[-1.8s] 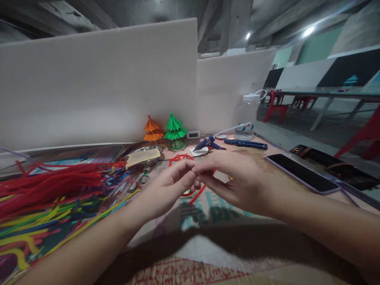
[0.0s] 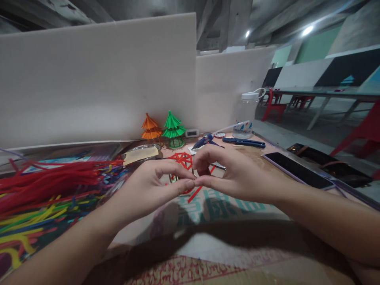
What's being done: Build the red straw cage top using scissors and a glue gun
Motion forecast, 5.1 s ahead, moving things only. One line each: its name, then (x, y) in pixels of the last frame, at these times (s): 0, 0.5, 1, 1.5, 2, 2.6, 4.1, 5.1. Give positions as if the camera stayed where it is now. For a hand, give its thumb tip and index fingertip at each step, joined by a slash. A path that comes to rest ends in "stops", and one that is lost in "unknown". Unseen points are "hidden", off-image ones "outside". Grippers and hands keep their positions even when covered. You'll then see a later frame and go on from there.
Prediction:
left hand: (194, 182)/(195, 186) (185, 171)/(176, 192) (192, 183)/(192, 186) (198, 192)/(195, 194) (195, 182)/(195, 192) (195, 166)/(184, 178) (164, 142)/(163, 144) (181, 166)/(183, 164)
right hand: (195, 181)/(197, 174) (209, 143)/(212, 159) (198, 159)/(199, 168) (197, 160)/(197, 167) (197, 161)/(197, 167) (198, 171)/(194, 167) (202, 159)/(197, 160) (196, 172)/(191, 174)

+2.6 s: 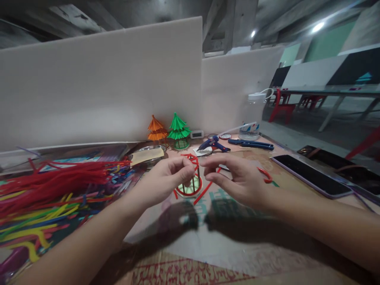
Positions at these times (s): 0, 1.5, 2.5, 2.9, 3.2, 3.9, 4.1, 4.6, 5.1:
left hand: (201, 168)/(190, 180) (170, 144)/(169, 146) (187, 168)/(188, 165) (191, 176)/(188, 181) (190, 175)/(184, 185) (183, 165)/(182, 168) (184, 170)/(186, 168) (190, 176)/(191, 179) (190, 177)/(186, 184)
right hand: (204, 173)/(200, 169) (207, 161)/(203, 162) (201, 174)/(197, 176) (200, 177)/(196, 178) stops

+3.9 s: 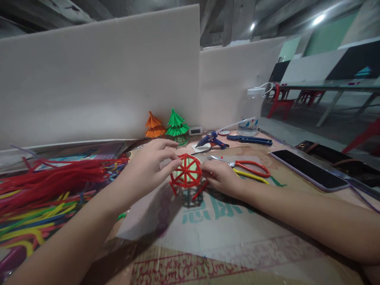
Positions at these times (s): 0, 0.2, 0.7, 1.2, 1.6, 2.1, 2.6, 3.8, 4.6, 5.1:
red cage frame with pale green base: (186, 172) (187, 168) (188, 173) (188, 174) (187, 167) (190, 169) (191, 168) (188, 163) (185, 166) (186, 149)
scissors with red and yellow handles: (240, 168) (240, 168) (240, 168) (240, 168) (240, 168) (240, 168) (240, 168) (240, 168) (235, 169) (236, 161)
left hand: (182, 161)/(181, 164) (183, 166)/(185, 164) (189, 172)/(191, 175) (189, 173)/(185, 180) (187, 173)/(188, 175) (192, 176)/(195, 173) (192, 176)/(193, 174) (190, 174)/(193, 169) (186, 168)/(187, 169) (183, 157)/(183, 158)
right hand: (200, 173)/(196, 175) (200, 172)/(197, 176) (200, 173)/(196, 175) (200, 174)/(197, 176) (203, 160)/(198, 159) (193, 169)/(196, 172) (200, 154)/(201, 161) (193, 166)/(204, 173) (227, 163)/(227, 162) unknown

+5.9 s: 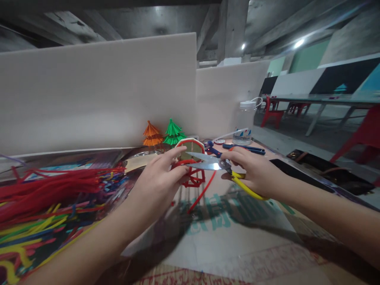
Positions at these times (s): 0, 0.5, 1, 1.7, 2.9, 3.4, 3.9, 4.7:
red cage frame with pale green base: (191, 164) (192, 165) (188, 164) (187, 167) (188, 170) (183, 174) (186, 182) (187, 184)
scissors with red and yellow handles: (227, 166) (225, 168) (231, 158) (225, 165) (232, 153) (223, 174) stops
left hand: (186, 173)/(187, 173) (182, 174)/(188, 175) (180, 168)/(184, 170) (182, 170)/(184, 175) (179, 164)/(179, 171) (180, 167)/(179, 171) (186, 174)/(185, 176) (188, 178)/(193, 177)
right hand: (223, 175)/(217, 160) (225, 177)/(215, 165) (221, 174)/(222, 155) (227, 172)/(220, 159) (223, 165)/(223, 150) (216, 162)/(214, 167) (193, 179)/(197, 184) (191, 185)/(190, 191)

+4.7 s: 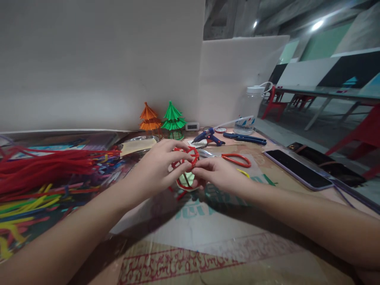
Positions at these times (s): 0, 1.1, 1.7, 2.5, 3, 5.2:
red cage frame with pale green base: (186, 170) (189, 170) (188, 168) (181, 175) (174, 176) (179, 173)
blue hot glue gun: (207, 135) (207, 135) (207, 135) (207, 135) (207, 135) (221, 165)
left hand: (188, 163)/(193, 163) (193, 168)/(193, 166) (192, 164)/(192, 162) (184, 166)/(182, 168) (180, 157)/(180, 160) (191, 181)/(176, 160)
right hand: (190, 171)/(189, 177) (191, 174)/(194, 185) (191, 175)/(189, 181) (192, 175)/(186, 179) (212, 140)/(214, 140) (212, 175)/(215, 174)

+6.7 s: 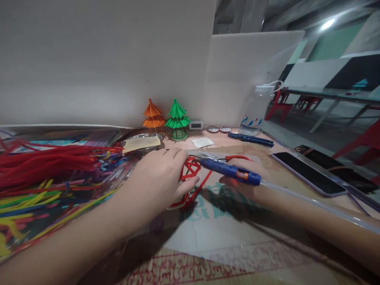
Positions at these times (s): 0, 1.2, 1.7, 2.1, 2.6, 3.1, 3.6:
red cage frame with pale green base: (187, 176) (182, 178) (180, 178) (176, 172) (178, 164) (178, 164) (183, 165)
blue hot glue gun: (227, 169) (229, 167) (229, 167) (234, 153) (215, 125) (214, 135) (217, 133)
left hand: (195, 176)/(183, 162) (190, 173)/(184, 159) (190, 173)/(185, 160) (185, 164)/(183, 151) (175, 160)/(186, 151) (181, 168)/(186, 145) (187, 168)/(191, 151)
right hand: (218, 179)/(226, 178) (219, 175)/(226, 176) (219, 175)/(228, 176) (222, 160)/(225, 163) (213, 131)/(215, 132) (224, 140)/(228, 140) (193, 168)/(188, 166)

